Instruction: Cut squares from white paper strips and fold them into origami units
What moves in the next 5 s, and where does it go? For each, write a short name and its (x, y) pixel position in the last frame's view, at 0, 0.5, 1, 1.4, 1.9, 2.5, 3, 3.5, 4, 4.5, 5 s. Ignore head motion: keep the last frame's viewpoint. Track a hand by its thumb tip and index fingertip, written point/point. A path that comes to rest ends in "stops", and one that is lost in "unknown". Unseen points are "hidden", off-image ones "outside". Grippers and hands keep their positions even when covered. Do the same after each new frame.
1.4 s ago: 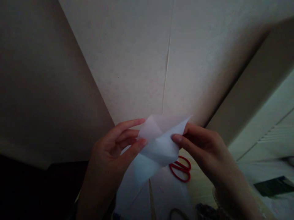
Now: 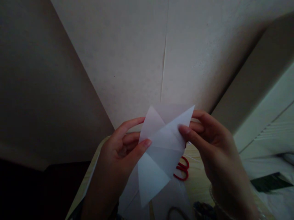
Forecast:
white folded origami paper: (162, 143) (159, 148) (158, 150) (166, 145) (169, 144) (167, 143) (169, 142) (162, 147) (161, 148) (155, 141) (157, 152)
left hand: (156, 136)/(147, 122) (155, 137)/(147, 123) (153, 137)/(143, 118) (157, 137)/(151, 125) (159, 139)/(157, 137) (154, 140)/(154, 145) (158, 140)/(156, 140) (159, 134)/(161, 135) (156, 130)/(156, 129) (164, 142)/(156, 127) (156, 142)/(154, 129)
right hand: (177, 123)/(178, 122) (186, 120)/(192, 102) (190, 119)/(190, 103) (169, 127)/(174, 117) (174, 123)/(175, 115) (184, 121)/(179, 122) (173, 127)/(182, 110) (163, 134)/(168, 123) (169, 135)/(158, 117) (159, 136)/(145, 114) (162, 140)/(151, 116)

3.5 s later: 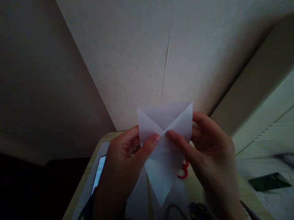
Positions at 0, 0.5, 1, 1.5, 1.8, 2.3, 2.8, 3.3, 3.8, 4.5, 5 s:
white folded origami paper: (164, 145) (163, 147) (158, 140) (159, 150) (171, 160) (174, 158) (175, 156) (169, 156) (168, 157) (168, 157) (172, 167)
left hand: (162, 132)/(164, 134) (159, 128)/(159, 127) (167, 141)/(159, 126) (159, 140)/(156, 128) (162, 147)/(163, 136) (166, 149)/(170, 147) (167, 147)/(166, 152) (156, 139)/(157, 148) (156, 140)/(155, 147) (158, 141)/(156, 148) (162, 146)/(160, 154)
right hand: (166, 132)/(172, 121) (172, 133)/(162, 115) (162, 134)/(149, 112) (164, 139)/(154, 114) (163, 140)/(164, 135) (163, 134)/(170, 140) (164, 135)/(169, 139) (168, 135)/(168, 142) (168, 137)/(177, 145) (168, 138)/(180, 147) (169, 133)/(177, 143)

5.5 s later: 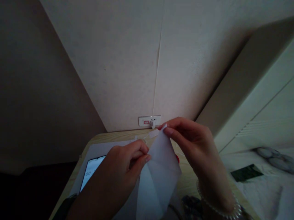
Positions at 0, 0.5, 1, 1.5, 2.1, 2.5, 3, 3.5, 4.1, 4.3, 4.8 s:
white folded origami paper: (158, 174) (155, 177) (149, 162) (145, 155) (143, 150) (137, 150) (155, 131) (154, 134) (161, 141) stops
left hand: (152, 154)/(146, 167) (146, 154)/(140, 166) (141, 144)/(136, 156) (133, 139)/(129, 151) (130, 135)/(124, 144) (122, 129)/(109, 108) (129, 131)/(136, 141) (148, 135)/(139, 136) (156, 140)/(150, 136) (156, 140)/(151, 137) (155, 140)/(152, 136)
right hand: (162, 128)/(163, 134) (158, 130)/(163, 136) (153, 135)/(159, 146) (156, 138)/(161, 146) (157, 132)/(155, 133) (164, 142)/(143, 123) (162, 131)/(158, 141) (159, 129)/(154, 123) (168, 122)/(175, 110) (168, 121)/(178, 104) (170, 120)/(182, 101)

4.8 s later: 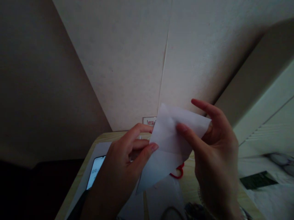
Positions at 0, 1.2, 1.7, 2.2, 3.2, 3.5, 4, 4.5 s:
white folded origami paper: (169, 142) (162, 138) (152, 146) (150, 147) (162, 151) (160, 156) (157, 149) (158, 150)
left hand: (161, 141)/(159, 137) (158, 135)/(150, 130) (153, 134)/(147, 124) (154, 133)/(145, 127) (161, 145)/(159, 138) (163, 143)/(159, 140) (157, 140)/(156, 143) (157, 143)/(157, 141)
right hand: (177, 122)/(190, 102) (178, 128)/(180, 104) (159, 138)/(146, 121) (165, 133)/(153, 122) (165, 139)/(178, 145) (164, 140)/(178, 145) (167, 140)/(170, 146) (168, 141)/(177, 149)

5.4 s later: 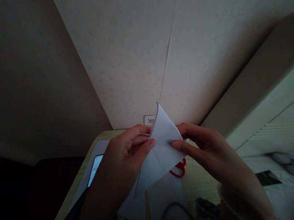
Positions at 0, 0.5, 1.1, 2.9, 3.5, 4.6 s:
white folded origami paper: (161, 150) (165, 154) (170, 161) (154, 143) (168, 153) (172, 137)
left hand: (161, 138)/(160, 136) (159, 140)/(160, 144) (165, 151)/(166, 155) (149, 137)/(145, 142) (162, 139)/(162, 146) (154, 139)/(141, 115)
right hand: (169, 141)/(172, 147) (166, 140)/(169, 144) (171, 128)/(176, 138) (171, 140)/(178, 153) (170, 132)/(178, 143) (189, 116)/(195, 127)

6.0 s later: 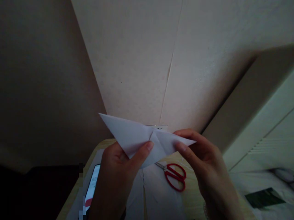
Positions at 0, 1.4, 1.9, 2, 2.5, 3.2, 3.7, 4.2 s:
white folded origami paper: (146, 142) (179, 135) (180, 135) (175, 139) (171, 140) (187, 144) (171, 144) (177, 144)
left hand: (157, 138)/(150, 144) (159, 144)/(156, 134) (161, 143)/(152, 130) (164, 145)/(153, 131) (153, 141)/(141, 130) (145, 135)/(149, 140) (150, 143)/(147, 142) (150, 141)/(152, 142)
right hand: (169, 140)/(171, 144) (184, 134)/(191, 149) (180, 136)/(185, 147) (177, 138)/(182, 149) (172, 141)/(175, 150) (179, 139)/(179, 141) (191, 132)/(185, 128) (184, 133)/(187, 146)

